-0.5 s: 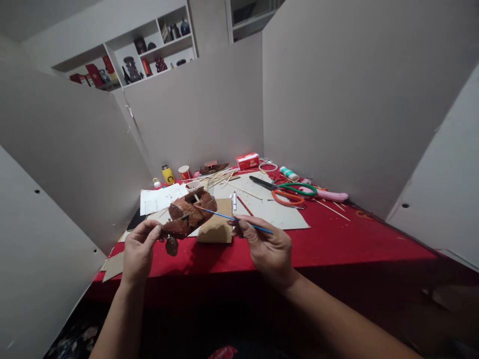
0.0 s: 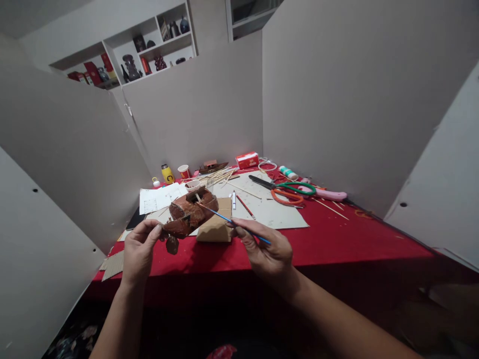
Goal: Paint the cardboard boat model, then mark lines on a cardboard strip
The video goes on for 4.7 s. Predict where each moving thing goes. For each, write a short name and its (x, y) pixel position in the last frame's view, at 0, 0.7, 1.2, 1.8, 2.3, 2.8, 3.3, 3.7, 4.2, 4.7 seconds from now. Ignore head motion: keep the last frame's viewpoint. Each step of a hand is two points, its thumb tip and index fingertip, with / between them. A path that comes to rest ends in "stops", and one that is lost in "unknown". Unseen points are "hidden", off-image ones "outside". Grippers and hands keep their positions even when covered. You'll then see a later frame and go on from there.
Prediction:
blue paintbrush: (232, 222) (242, 216) (245, 216) (254, 221) (253, 219) (249, 216) (244, 214) (238, 217) (241, 214) (226, 226)
right hand: (238, 234)/(232, 222) (249, 223)/(244, 215) (254, 216)/(249, 214) (262, 224)/(257, 220) (264, 220)/(257, 220) (259, 213)/(253, 216) (256, 211)/(250, 215) (254, 212)/(247, 216) (251, 214)/(245, 218) (242, 218)/(236, 220)

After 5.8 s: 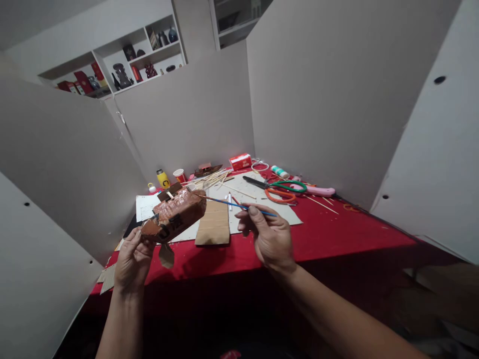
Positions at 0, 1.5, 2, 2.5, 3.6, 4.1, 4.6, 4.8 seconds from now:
brown cardboard boat model with rudder: (177, 213) (176, 206) (176, 206) (144, 189) (152, 184) stops
blue paintbrush: (237, 204) (213, 215) (224, 208) (210, 170) (199, 180) (203, 179) (208, 178) (209, 177)
left hand: (143, 230)/(142, 227) (149, 233)/(150, 225) (150, 233)/(150, 227) (123, 213)/(121, 209) (136, 205)/(134, 200) (137, 205)/(135, 203) stops
right hand: (247, 212)/(241, 210) (222, 222)/(217, 220) (235, 210)/(230, 209) (208, 166)/(211, 169) (197, 174)/(199, 173) unknown

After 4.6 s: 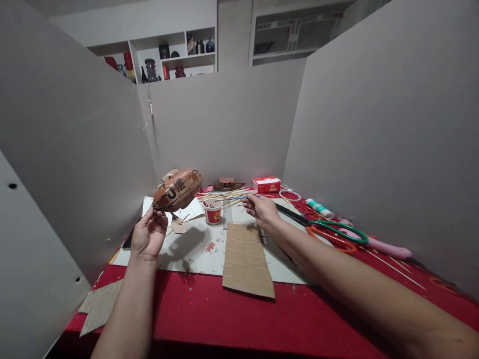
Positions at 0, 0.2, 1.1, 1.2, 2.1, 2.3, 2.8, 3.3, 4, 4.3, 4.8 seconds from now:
brown cardboard boat model with rudder: (177, 190) (176, 190) (176, 190) (176, 190) (176, 191) (177, 191) (180, 193) (182, 193) (183, 194) stops
blue paintbrush: (238, 193) (241, 193) (195, 197) (205, 195) (202, 202) (206, 194) (212, 199) (216, 197) (208, 211) (206, 218) (207, 225)

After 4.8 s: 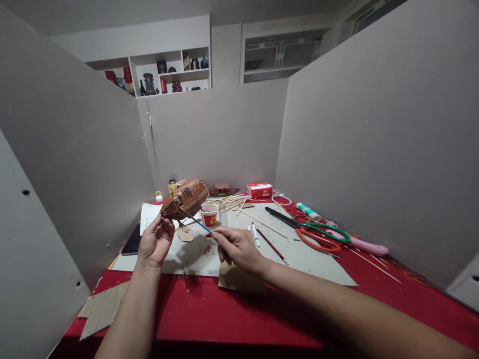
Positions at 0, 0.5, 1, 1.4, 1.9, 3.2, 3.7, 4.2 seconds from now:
blue paintbrush: (204, 227) (209, 219) (215, 217) (215, 216) (211, 217) (210, 219) (208, 222) (206, 224)
left hand: (160, 217)/(160, 213) (163, 218)/(164, 212) (168, 214)/(166, 212) (167, 211)/(163, 212) (168, 210)/(164, 212) (163, 214)/(162, 210) (158, 214)/(158, 208) (156, 215)/(158, 209)
right hand: (213, 230)/(210, 238) (218, 227)/(215, 235) (226, 229)/(215, 225) (230, 229)/(218, 221) (227, 231)/(216, 221) (222, 234)/(212, 220) unknown

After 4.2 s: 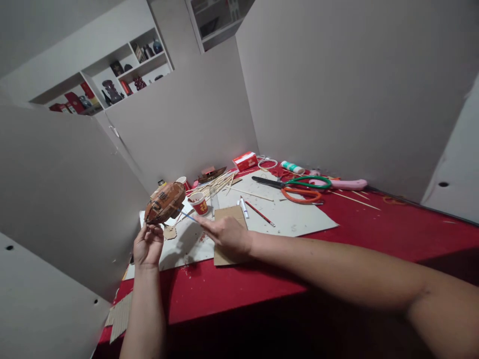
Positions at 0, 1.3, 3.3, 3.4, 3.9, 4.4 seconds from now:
brown cardboard boat model with rudder: (165, 202) (168, 205) (165, 203) (167, 202) (159, 219) (198, 225)
blue paintbrush: (192, 218) (193, 214) (210, 202) (212, 197) (221, 180) (236, 173)
left hand: (147, 225)/(145, 220) (150, 224)/(148, 221) (148, 221)/(145, 220) (149, 219)/(147, 219) (141, 241)/(137, 241) (172, 248)/(172, 249)
right hand: (205, 228)/(193, 215) (207, 223)/(196, 211) (212, 210)/(207, 205) (215, 202)/(210, 199) (224, 187)/(220, 188) (240, 181)/(235, 183)

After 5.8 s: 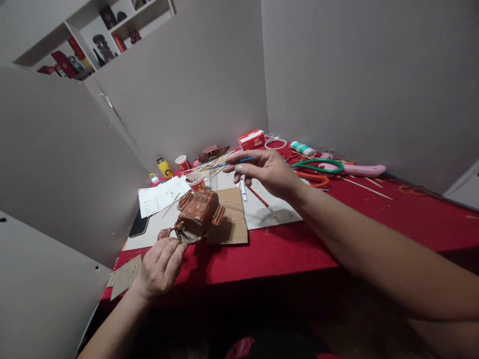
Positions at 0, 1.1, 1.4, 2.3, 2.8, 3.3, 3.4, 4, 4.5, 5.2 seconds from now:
brown cardboard boat model with rudder: (197, 216) (203, 221) stops
blue paintbrush: (234, 163) (241, 221) (244, 219) (241, 207) (228, 208) (221, 211) (220, 212) (227, 201) (227, 208) (233, 208)
left hand: (178, 253)/(187, 246) (188, 257)/(194, 249) (188, 258)/(196, 250) (192, 258)/(198, 252) (191, 260)/(200, 250) stops
right hand: (233, 167)/(226, 164) (257, 227)/(240, 224) (258, 227)/(243, 225) (250, 213)/(239, 212) (236, 211)/(225, 213) (229, 208)/(220, 212) (228, 209)/(220, 212) (231, 199)/(228, 206) (231, 204)/(224, 207) (239, 209)/(233, 210)

